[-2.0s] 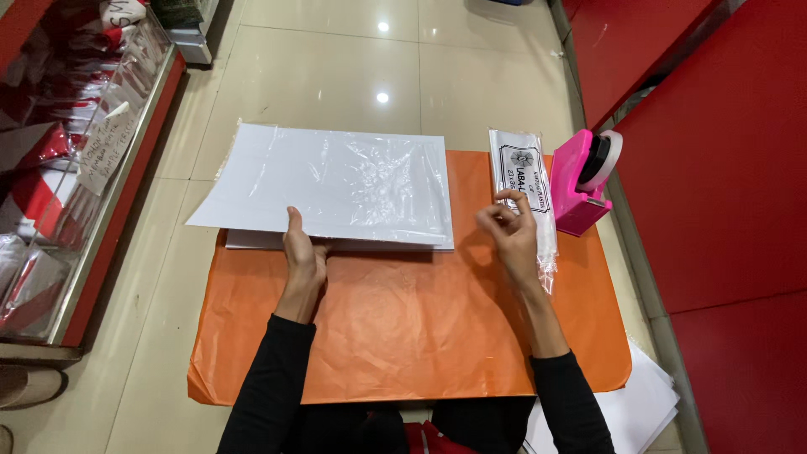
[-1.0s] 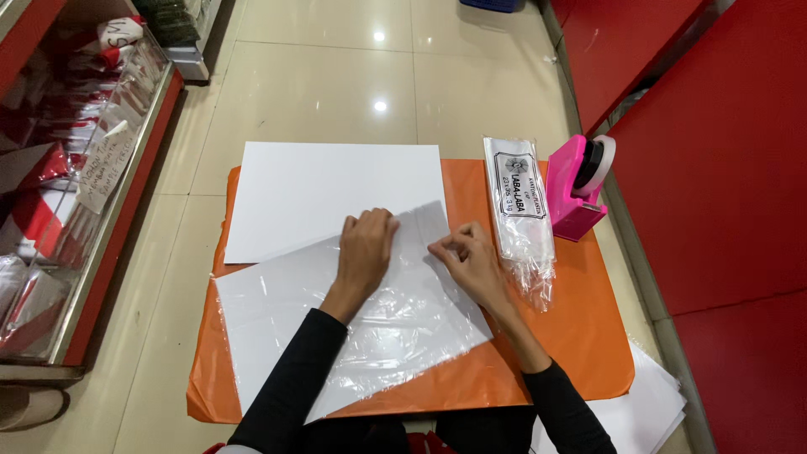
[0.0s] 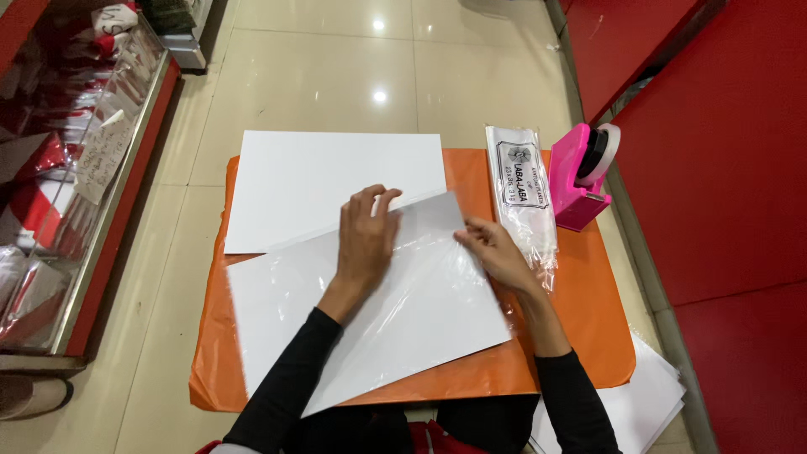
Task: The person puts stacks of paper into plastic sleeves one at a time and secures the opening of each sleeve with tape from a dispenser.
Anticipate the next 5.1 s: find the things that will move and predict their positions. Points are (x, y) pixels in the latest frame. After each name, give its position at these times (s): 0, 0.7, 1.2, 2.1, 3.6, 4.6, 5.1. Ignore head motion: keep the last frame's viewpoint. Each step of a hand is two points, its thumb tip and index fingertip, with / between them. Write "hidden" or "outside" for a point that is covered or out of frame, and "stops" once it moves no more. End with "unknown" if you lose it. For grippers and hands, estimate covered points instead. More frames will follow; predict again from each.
white paper stack in clear plastic sleeve: (366, 298) (375, 232) (358, 240) (364, 253) (370, 218) stops
left hand: (402, 219)/(402, 205) (370, 263)/(384, 254) (359, 190)/(358, 192) (308, 211)/(312, 206) (179, 166)/(193, 178) (252, 260)/(260, 260) (307, 283)/(316, 270)
right hand: (451, 234)/(446, 223) (514, 190)/(497, 191) (489, 197)/(483, 189) (503, 202)/(484, 190) (556, 187)/(550, 181) (516, 245)/(516, 235) (457, 274)/(456, 246)

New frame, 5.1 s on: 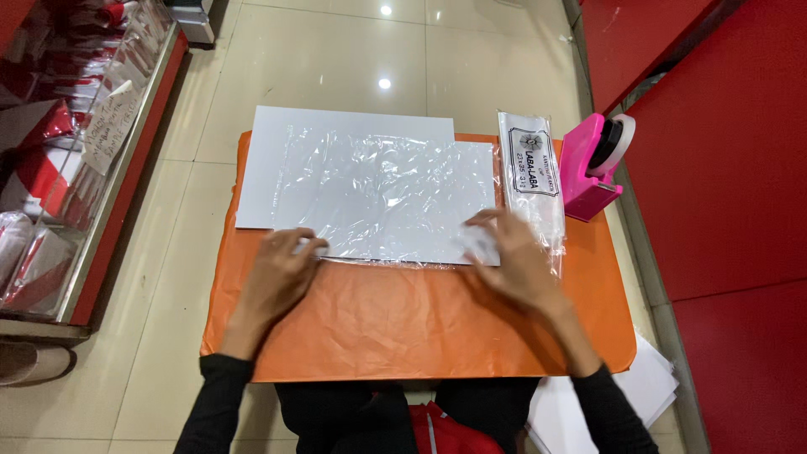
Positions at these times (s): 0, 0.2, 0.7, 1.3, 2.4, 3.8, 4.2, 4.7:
left hand: (315, 258)/(324, 245) (340, 258)/(340, 259) (313, 271)/(310, 272) (286, 264)/(286, 260) (417, 311)/(407, 272) (414, 308)/(406, 270) (415, 309)/(411, 271) (415, 297)/(409, 266)
right hand: (465, 255)/(465, 227) (425, 270)/(419, 257) (457, 267)/(459, 268) (474, 262)/(484, 264) (546, 222)/(547, 216) (584, 214)/(586, 214) (426, 253)/(426, 257) (423, 261)/(429, 267)

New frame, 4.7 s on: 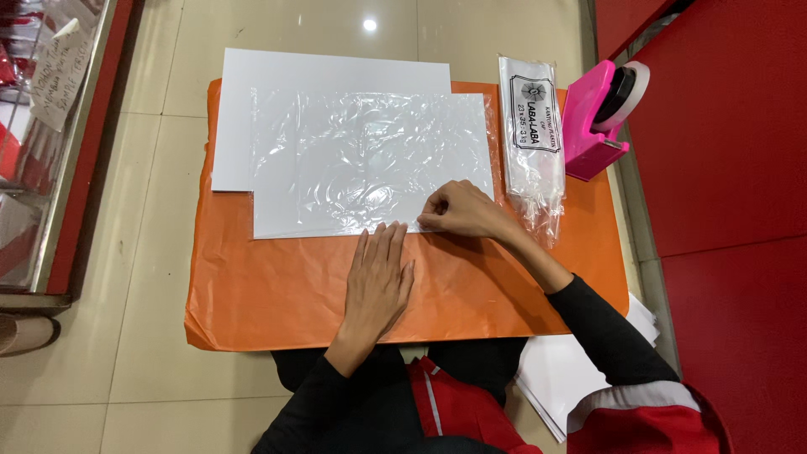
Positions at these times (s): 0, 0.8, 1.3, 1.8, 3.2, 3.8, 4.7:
white paper stack in clear plastic sleeve: (372, 163) (372, 163) (372, 162) (377, 164) (357, 178) stops
left hand: (413, 261)/(406, 228) (403, 259)/(410, 223) (400, 260)/(409, 223) (406, 261)/(413, 225) (404, 297)/(407, 255) (444, 291)/(455, 255) (443, 295)/(448, 260)
right hand: (421, 223)/(428, 229) (419, 224)/(430, 225) (444, 225)/(461, 218) (638, 119)/(619, 133) (438, 208)/(434, 214) (444, 237)/(428, 210) (465, 247)/(455, 204)

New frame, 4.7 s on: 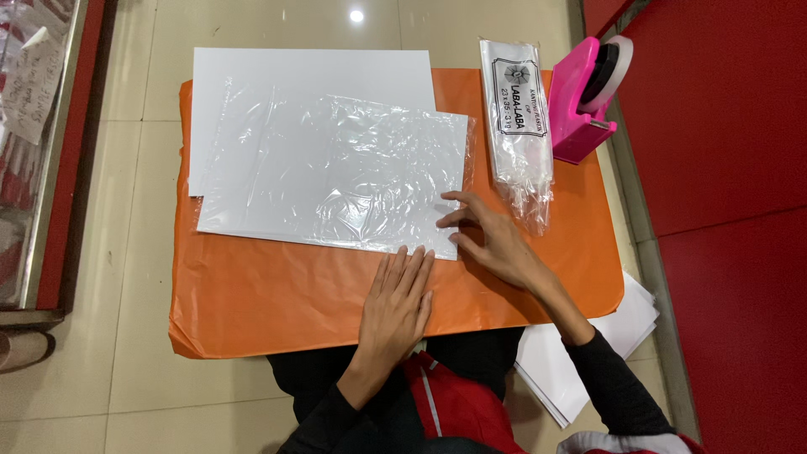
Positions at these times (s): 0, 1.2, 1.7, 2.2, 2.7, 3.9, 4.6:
right hand: (451, 240)/(438, 196) (440, 245)/(450, 254) (434, 249)/(449, 251) (445, 253)/(466, 251) (589, 122)/(594, 115) (570, 151)/(570, 154) (452, 234)/(433, 217)

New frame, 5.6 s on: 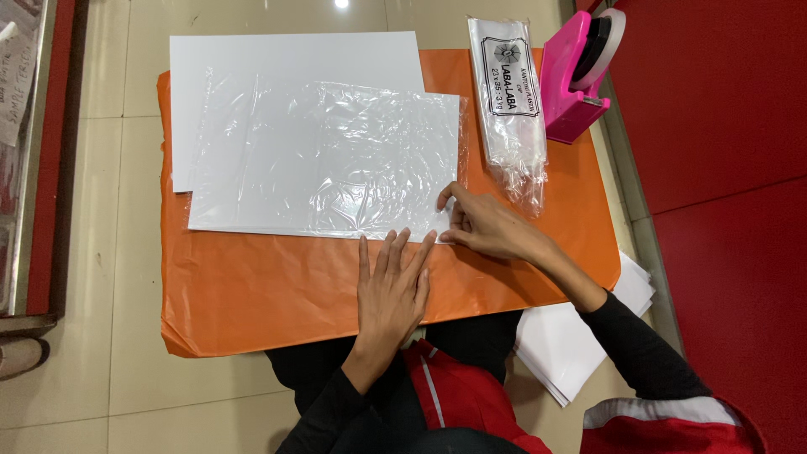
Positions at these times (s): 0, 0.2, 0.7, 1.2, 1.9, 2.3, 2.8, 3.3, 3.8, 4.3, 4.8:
white paper stack in clear plastic sleeve: (327, 160) (328, 160) (328, 160) (359, 182) (358, 180) (357, 182) (355, 180) (356, 181) (366, 176) (365, 144) (364, 142)
left hand: (426, 269)/(434, 231) (424, 269)/(434, 232) (425, 270)/(437, 233) (471, 285)/(474, 242) (470, 285)/(472, 240) (357, 293)/(349, 262) (334, 286)/(329, 259) (342, 282)/(336, 250) (345, 278)/(344, 246) (349, 236)/(347, 209) (350, 236)/(346, 209)
right hand: (443, 239)/(441, 210) (443, 242)/(452, 212) (549, 140)/(561, 125) (603, 78)/(593, 87) (566, 134)/(567, 137) (398, 200)/(397, 205) (343, 248)/(354, 254) (346, 247)/(360, 250) (369, 244)/(389, 230) (600, 72)/(601, 75) (610, 78)/(607, 84)

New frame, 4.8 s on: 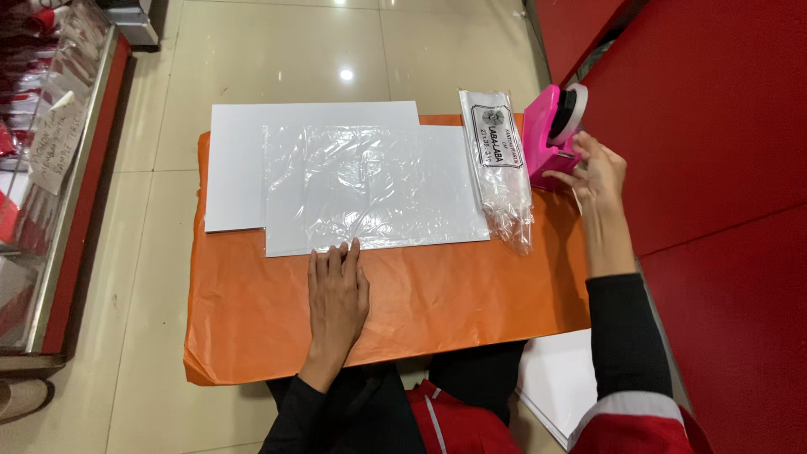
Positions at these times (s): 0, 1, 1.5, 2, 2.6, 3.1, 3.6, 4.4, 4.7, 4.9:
white paper stack in clear plastic sleeve: (373, 188) (362, 185) (363, 186) (363, 185) (365, 186) (366, 186) (367, 185) (356, 205) (357, 171) (354, 167)
left hand: (359, 269)/(356, 245) (297, 285)/(291, 257) (288, 279)/(279, 251) (276, 279)/(260, 248) (279, 278)/(258, 245) (281, 280)/(260, 247) (280, 281)/(260, 248) (263, 262)/(219, 233) (335, 266)/(323, 242) (341, 271)/(332, 250)
right hand: (578, 136)/(577, 142) (368, 191)/(371, 190) (281, 235)/(291, 237) (276, 244)/(288, 247) (279, 243)/(290, 248) (281, 245)/(291, 246) (294, 252)/(313, 230) (412, 161)/(418, 159) (429, 168)/(429, 167) (431, 202)/(438, 163)

